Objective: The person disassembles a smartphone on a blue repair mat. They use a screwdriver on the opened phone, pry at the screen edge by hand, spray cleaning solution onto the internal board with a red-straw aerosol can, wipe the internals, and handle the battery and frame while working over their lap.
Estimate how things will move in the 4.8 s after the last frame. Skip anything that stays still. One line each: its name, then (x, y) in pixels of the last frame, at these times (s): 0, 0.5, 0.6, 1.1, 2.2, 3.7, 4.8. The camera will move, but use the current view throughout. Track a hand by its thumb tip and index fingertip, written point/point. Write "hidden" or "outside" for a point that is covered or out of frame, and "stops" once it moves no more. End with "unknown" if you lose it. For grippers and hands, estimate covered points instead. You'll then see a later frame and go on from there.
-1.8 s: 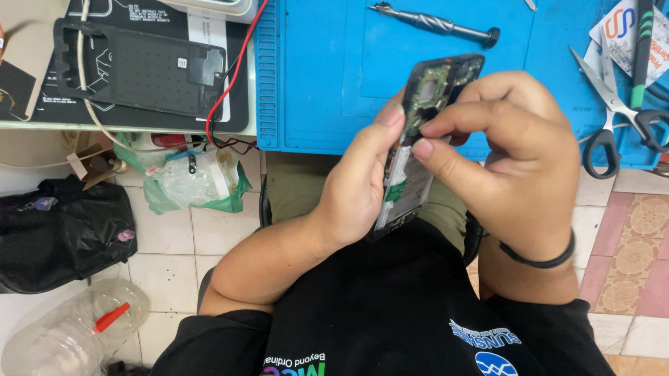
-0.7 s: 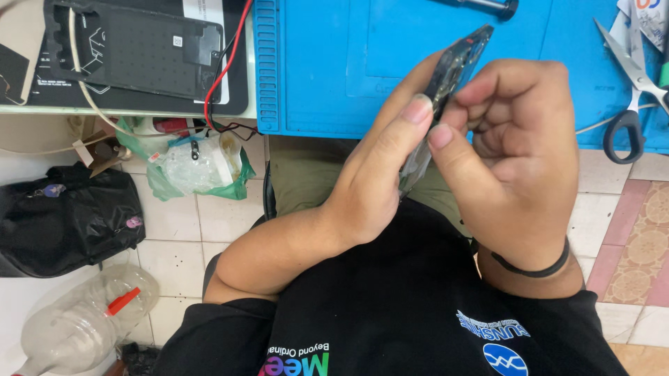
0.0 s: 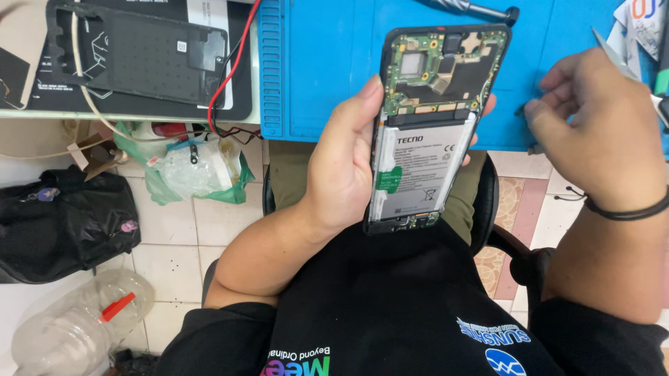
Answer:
opened Tecno smartphone: (431, 131) (428, 130) (428, 133) (432, 141) (426, 165) (422, 172) (430, 197)
left hand: (369, 83)/(454, 75) (358, 75)/(450, 79) (360, 77)/(450, 83) (384, 114)/(433, 98) (363, 111)/(434, 132) (401, 164)/(402, 94) (382, 178)/(419, 97)
right hand: (541, 105)/(561, 90) (559, 87)/(563, 87) (558, 103)/(568, 97) (455, 133)/(477, 124) (464, 165)/(506, 138) (449, 170)/(513, 105) (493, 187)/(514, 117)

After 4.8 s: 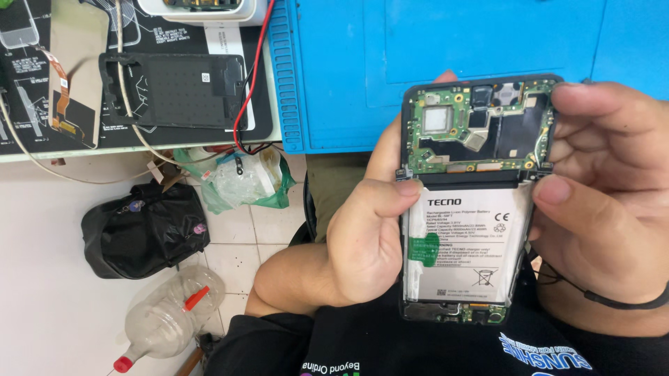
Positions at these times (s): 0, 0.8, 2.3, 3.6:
opened Tecno smartphone: (470, 198) (480, 203) (507, 240) (408, 110)
left hand: (409, 185)/(451, 87) (410, 199)/(477, 96) (427, 249)/(523, 129) (438, 111)/(424, 48)
right hand: (550, 181)/(574, 95) (562, 193)/(597, 105) (614, 256)/outside (574, 139)/(576, 93)

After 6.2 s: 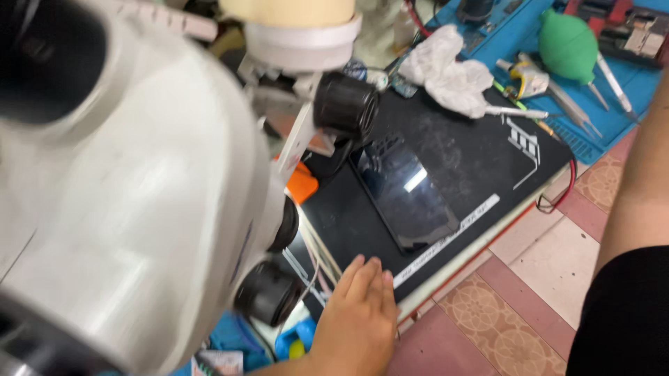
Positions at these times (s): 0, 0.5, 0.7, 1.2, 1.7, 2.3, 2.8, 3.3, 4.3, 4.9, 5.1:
left hand: (386, 317)/(385, 276) (457, 251)/(440, 199) outside outside outside outside outside outside outside outside outside

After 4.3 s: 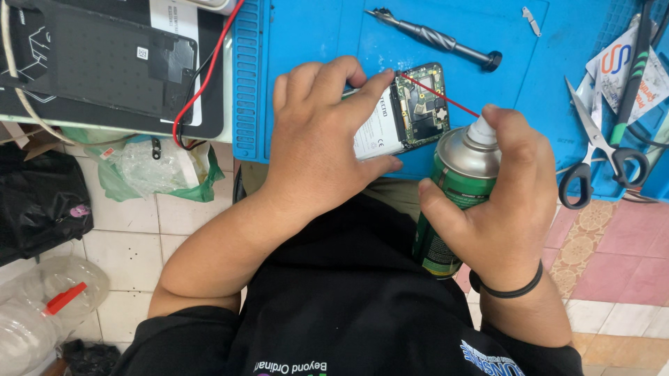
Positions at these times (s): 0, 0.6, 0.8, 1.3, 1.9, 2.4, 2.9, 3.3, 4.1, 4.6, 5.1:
opened Tecno smartphone: (376, 117) (374, 113) (373, 114) (372, 112) (374, 113) (373, 106) (412, 109) (412, 109) (410, 111) (376, 87) (374, 91)
green aerosol can with red straw: (460, 201) (488, 209) (462, 211) (457, 206) (513, 207) (570, 226) (546, 240) (527, 236) (522, 236) (545, 229) (495, 222)
left hand: (393, 168)/(391, 78) (386, 163)/(388, 74) (389, 161)/(388, 69) (387, 162)/(387, 70) (388, 163)/(388, 74) (373, 147)/(359, 70) (385, 126)/(405, 92) (385, 123)/(404, 92) (387, 123)/(409, 90) (369, 111)/(367, 27) (373, 139)/(362, 30)
right hand: (430, 179)/(492, 119) (456, 186)/(540, 135) (431, 178)/(497, 122) (425, 173)/(487, 108) (478, 182)/(569, 118) (544, 215)/(633, 149) (495, 211)/(538, 134) (480, 208)/(514, 130) (479, 209)/(512, 128) (501, 201)/(576, 135) (451, 194)/(494, 121)

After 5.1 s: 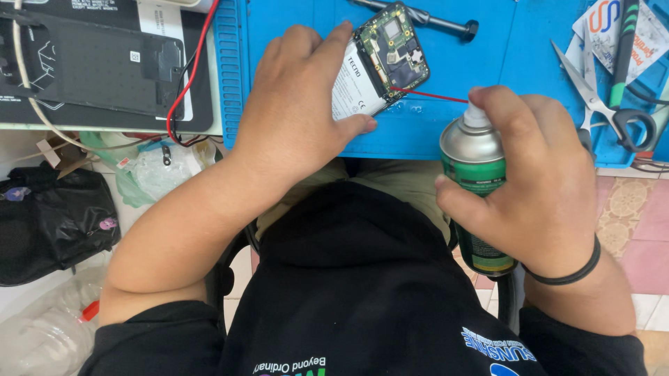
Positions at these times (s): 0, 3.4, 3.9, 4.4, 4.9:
opened Tecno smartphone: (361, 78) (327, 125) (371, 123) (362, 120) (361, 114)
green aerosol can with red straw: (479, 190) outside stops
black and green toothbrush: (627, 31) hidden hidden (508, 86) (474, 90)
left hand: (368, 128)/(346, 21) (333, 139)/(321, 88) (375, 139)/(364, 77) (371, 138)/(357, 81) (368, 133)/(352, 75)

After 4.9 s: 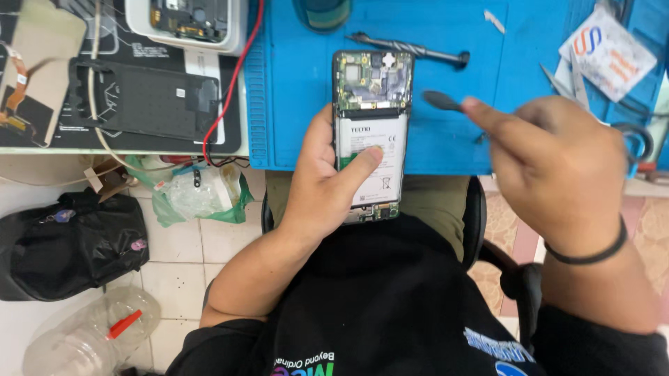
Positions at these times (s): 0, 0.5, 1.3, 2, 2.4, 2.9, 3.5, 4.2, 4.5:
opened Tecno smartphone: (371, 136) (367, 133) (370, 125) (378, 122) (381, 122) (377, 117) (385, 122) (387, 130) (387, 140)
black and green toothbrush: (476, 111) (453, 112) (474, 98) (427, 111) (396, 122) (393, 120) (411, 117) (524, 108) (582, 104)
left hand: (378, 152)/(362, 101) (376, 146)/(359, 98) (381, 140)/(362, 95) (386, 140)/(368, 93) (388, 140)/(370, 94) (387, 138)/(369, 97) (391, 141)/(377, 108) (361, 132)/(371, 98) (326, 132)/(364, 110)
right hand: (491, 131)/(465, 113) (477, 129)/(452, 108) (486, 122)/(462, 102) (444, 134)/(421, 109) (414, 145)/(394, 115) (412, 141)/(393, 111) (417, 142)/(402, 110) (523, 142)/(530, 109) (583, 150)/(589, 113)

